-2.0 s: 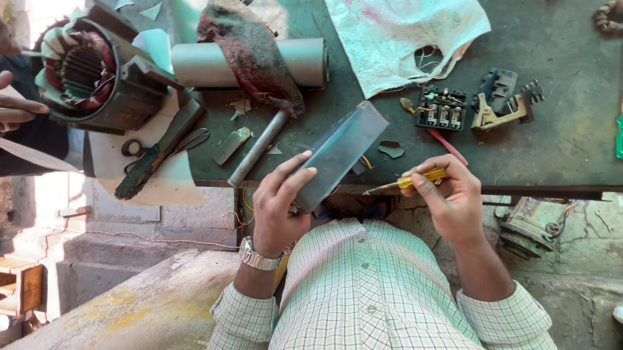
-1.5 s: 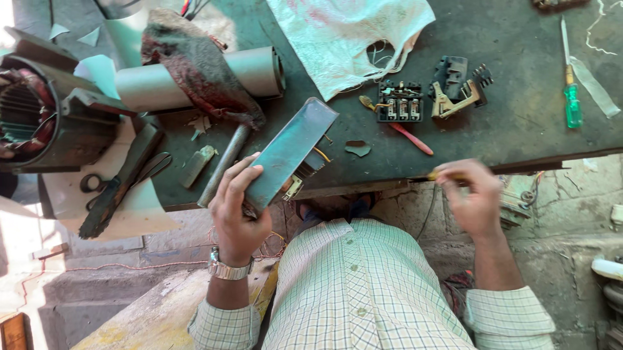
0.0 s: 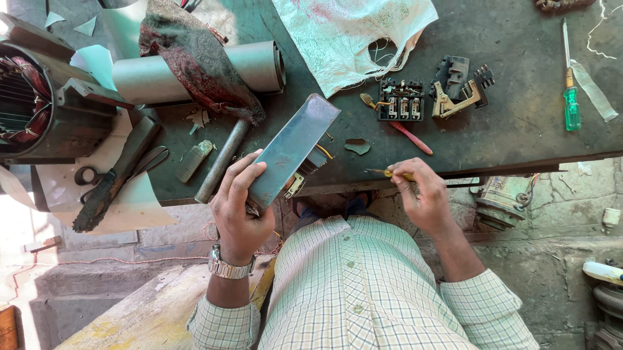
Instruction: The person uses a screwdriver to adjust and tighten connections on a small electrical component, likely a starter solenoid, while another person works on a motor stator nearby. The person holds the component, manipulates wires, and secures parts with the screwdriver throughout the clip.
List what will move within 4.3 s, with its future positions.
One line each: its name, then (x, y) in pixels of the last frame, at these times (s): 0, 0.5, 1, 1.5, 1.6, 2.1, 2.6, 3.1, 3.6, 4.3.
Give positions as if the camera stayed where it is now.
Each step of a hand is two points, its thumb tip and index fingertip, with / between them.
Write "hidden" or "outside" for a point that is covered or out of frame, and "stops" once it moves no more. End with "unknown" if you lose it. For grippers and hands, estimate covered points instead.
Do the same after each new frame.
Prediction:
dark metal starter box with contactor: (292, 156) (294, 155) (297, 152) (294, 151) (295, 151) (294, 143) stops
yellow-handled screwdriver: (391, 174) (388, 173) (392, 174) (400, 171) (408, 168) (435, 183) (399, 199) (424, 200) (376, 202) (397, 194)
left hand: (264, 192)/(261, 163) (264, 194)/(263, 162) (264, 194)/(263, 162) (263, 194)/(262, 158) (263, 194)/(262, 158) (262, 185)/(260, 149) (263, 184)/(263, 146) (265, 180)/(266, 141) (266, 178)/(267, 141) (267, 182)/(262, 140)
right hand: (396, 175)/(398, 172) (387, 177)/(390, 174) (384, 176)/(388, 172) (388, 169)/(390, 167) (400, 162)/(401, 161) (431, 190)/(435, 177) (398, 203)/(398, 186) (413, 202)/(415, 187) (390, 207)/(388, 192) (396, 199)/(392, 186)

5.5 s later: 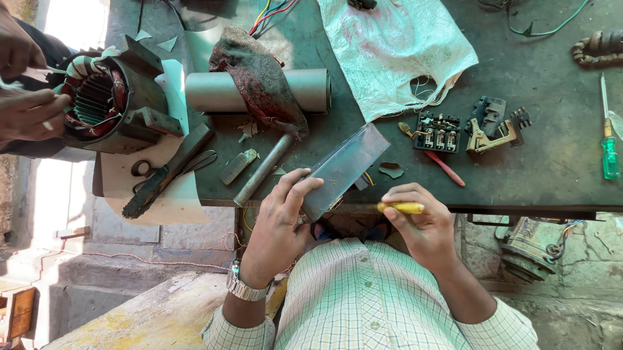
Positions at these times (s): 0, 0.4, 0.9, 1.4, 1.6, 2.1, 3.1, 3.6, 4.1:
dark metal starter box with contactor: (344, 172) (331, 167) (321, 164) (320, 163) (324, 163) (305, 164) (340, 181) (337, 188) (339, 211)
yellow-handled screwdriver: (391, 207) (381, 197) (386, 193) (385, 189) (383, 187) (374, 192) (452, 240) (544, 249) (569, 228)
left hand: (306, 223)/(319, 181) (304, 220)/(300, 172) (307, 204)/(289, 157) (304, 205)/(285, 154) (299, 205)/(287, 156) (264, 185)/(261, 156) (288, 203)/(282, 178) (283, 211)/(279, 178) (270, 229)/(275, 174)
right hand: (389, 210)/(386, 200) (384, 200)/(380, 188) (389, 195)/(385, 184) (388, 193)/(385, 180) (385, 192)/(384, 179) (371, 200)/(373, 186) (449, 237)/(454, 222) (531, 251)/(536, 236) (551, 231)/(561, 230)

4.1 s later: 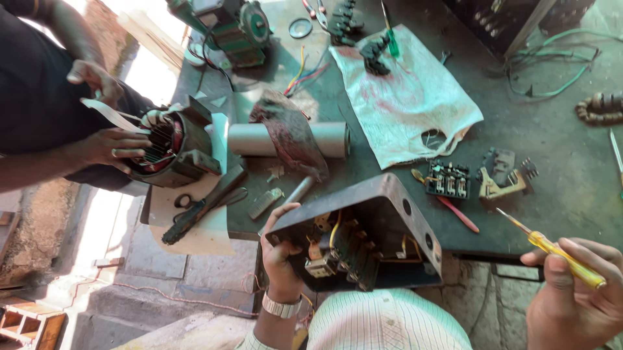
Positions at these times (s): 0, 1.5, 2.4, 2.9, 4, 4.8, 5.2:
dark metal starter box with contactor: (352, 238) (320, 228) (351, 210) (370, 199) (383, 198) (388, 202) (379, 202)
yellow-handled screwdriver: (550, 247) (348, 177) stops
small dark sandpaper scrap: (402, 207) (402, 207) (404, 217) (390, 216) hidden hidden (369, 232)
left hand: (291, 251)/(298, 204) (283, 241)/(276, 218) (336, 220)/(327, 183) (370, 191)/(361, 165) (379, 179)/(376, 163) (378, 182)/(379, 172) (385, 193)/(363, 169)
right hand: (552, 260)/(563, 260) (423, 214)/(419, 203) (409, 223)/(403, 211) (392, 223)/(391, 207) (386, 222)/(376, 198) (375, 224)/(372, 215) (375, 247)/(367, 237)

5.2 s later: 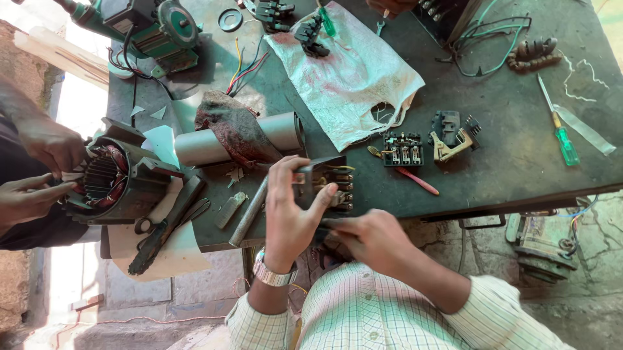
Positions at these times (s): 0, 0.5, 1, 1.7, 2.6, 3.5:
dark metal starter box with contactor: (326, 194) (301, 232) (333, 214) (332, 191) (331, 179) (331, 180)
small dark sandpaper scrap: (329, 223) (392, 205) (382, 200) (357, 168) (363, 175) (390, 196)
left hand: (332, 184)/(305, 162) (268, 251)/(255, 224) (306, 243)/(292, 221) (331, 241)/(308, 220) (309, 210)/(305, 197) (299, 210)/(283, 196)
right hand: (338, 235)/(329, 227) (402, 216)/(395, 204) (390, 211)/(381, 201) (359, 181)/(354, 169) (365, 190)/(361, 179) (448, 211)/(442, 196)

